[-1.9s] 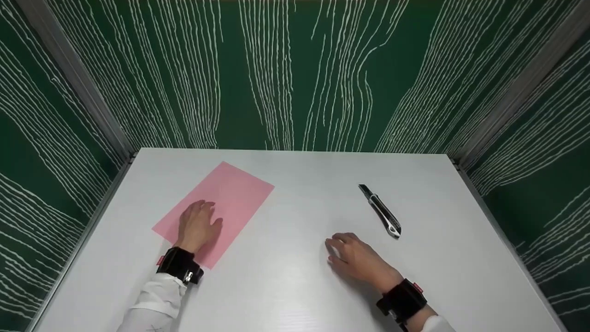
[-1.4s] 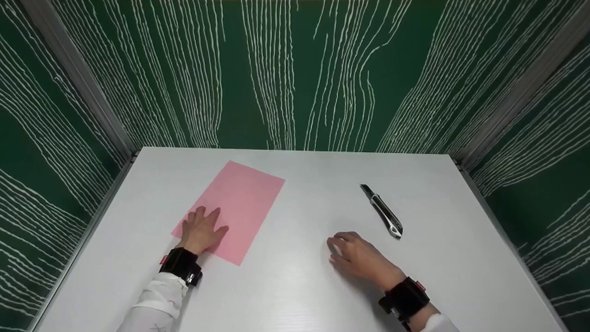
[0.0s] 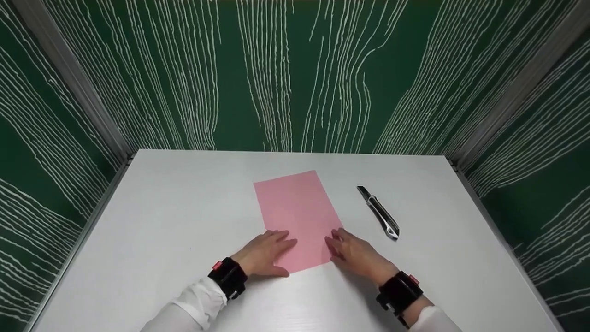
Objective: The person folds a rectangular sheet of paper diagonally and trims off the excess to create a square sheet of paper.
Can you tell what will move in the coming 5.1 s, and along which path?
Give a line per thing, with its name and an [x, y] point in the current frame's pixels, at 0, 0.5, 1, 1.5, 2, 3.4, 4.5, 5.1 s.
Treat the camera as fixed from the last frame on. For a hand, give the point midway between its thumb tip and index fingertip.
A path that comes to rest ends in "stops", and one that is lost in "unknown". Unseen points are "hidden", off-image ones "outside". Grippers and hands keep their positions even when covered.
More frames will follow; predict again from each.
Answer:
left hand: [304, 256] [302, 249] [297, 248] [297, 251] [285, 238] [279, 230] stops
right hand: [341, 246] [335, 250] [343, 246] [350, 244] [356, 244] [364, 245] stops

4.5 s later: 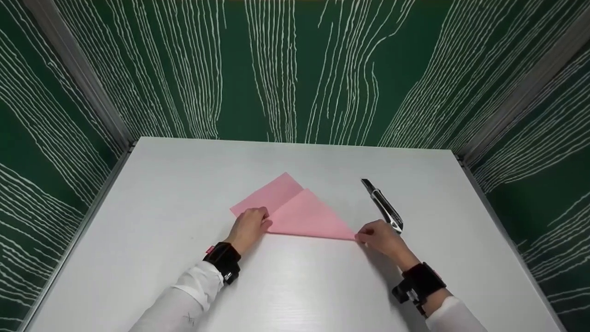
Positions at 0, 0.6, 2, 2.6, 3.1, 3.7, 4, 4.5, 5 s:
right hand: [369, 236] [370, 235] [369, 237] [368, 230] [352, 226] [336, 242] [331, 245] [332, 243] [332, 240]

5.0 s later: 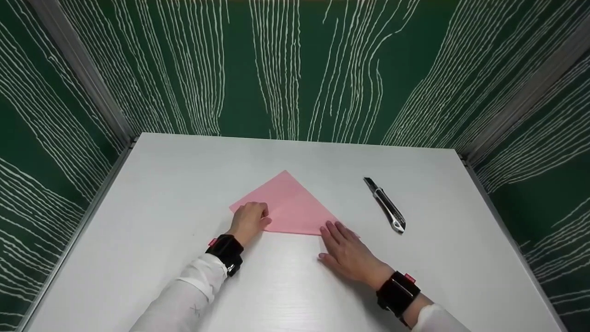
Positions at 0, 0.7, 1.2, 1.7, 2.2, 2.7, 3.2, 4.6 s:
left hand: [280, 217] [280, 217] [280, 217] [280, 218] [280, 218] [288, 214] [298, 226] [306, 232]
right hand: [334, 239] [333, 237] [334, 238] [333, 239] [330, 239] [329, 241] [329, 241] [319, 244]

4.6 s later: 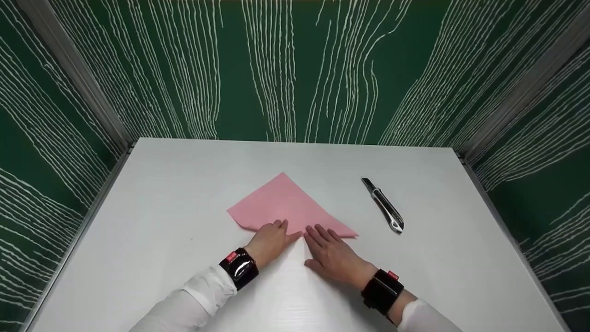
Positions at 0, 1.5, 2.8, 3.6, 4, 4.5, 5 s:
left hand: [304, 234] [295, 238] [284, 237] [282, 237] [281, 234] [287, 228] [271, 209]
right hand: [318, 246] [353, 247] [364, 248] [367, 248] [369, 243] [349, 238] [350, 245]

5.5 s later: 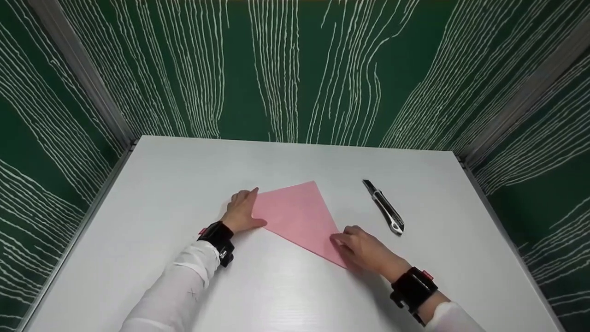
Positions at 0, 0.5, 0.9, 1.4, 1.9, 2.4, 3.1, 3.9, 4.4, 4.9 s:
pink sheet of paper: [300, 217] [300, 217] [301, 217] [303, 217] [310, 223] [324, 229] [323, 229] [327, 241] [327, 245] [327, 247]
left hand: [273, 203] [270, 198] [272, 203] [275, 219] [281, 216] [292, 217] [291, 216] [291, 208] [291, 220] [291, 226]
right hand: [349, 241] [348, 242] [348, 242] [348, 243] [352, 227] [357, 211] [358, 211] [362, 210] [358, 219] [358, 214]

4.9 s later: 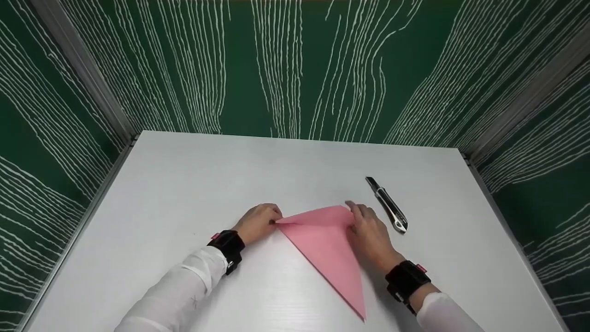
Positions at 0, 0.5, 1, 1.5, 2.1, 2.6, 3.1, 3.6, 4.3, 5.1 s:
pink sheet of paper: [329, 245] [330, 251] [328, 254] [329, 255] [331, 258] [325, 255] [324, 254] [330, 247] [325, 238] [323, 236]
left hand: [293, 223] [295, 222] [296, 221] [302, 225] [298, 230] [291, 228] [290, 223] [299, 221] [312, 214] [321, 214]
right hand: [361, 212] [352, 212] [344, 228] [344, 230] [350, 234] [343, 244] [352, 231] [356, 221] [352, 207] [347, 207]

